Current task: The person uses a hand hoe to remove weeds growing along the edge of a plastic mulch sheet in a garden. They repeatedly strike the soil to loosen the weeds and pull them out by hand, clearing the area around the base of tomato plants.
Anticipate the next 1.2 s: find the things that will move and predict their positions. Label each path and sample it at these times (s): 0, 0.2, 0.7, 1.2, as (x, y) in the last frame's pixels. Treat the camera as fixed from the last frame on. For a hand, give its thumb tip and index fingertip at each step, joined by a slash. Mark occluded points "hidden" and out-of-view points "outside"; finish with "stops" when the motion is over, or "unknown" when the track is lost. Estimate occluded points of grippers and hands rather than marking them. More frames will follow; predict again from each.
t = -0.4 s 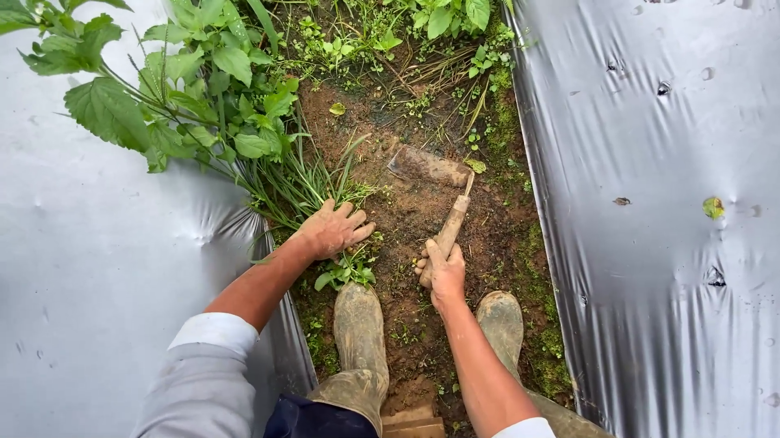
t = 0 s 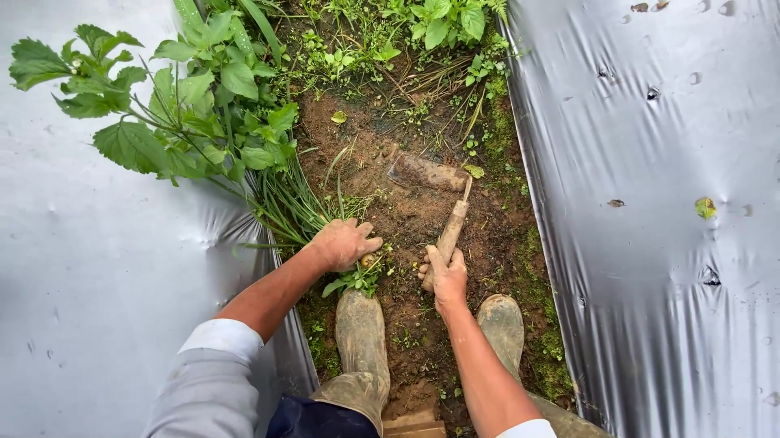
hand hoe with wooden handle: (459, 209) (459, 209) (488, 269) (488, 269)
bunch of green weeds: (361, 264) (413, 247) (610, 246) outside
left hand: (350, 253)/(377, 243) (394, 248)/(420, 219) (562, 249)/(604, 192) outside
right hand: (431, 246)/(438, 247) (448, 251)/(453, 252) (660, 307)/(689, 209) outside

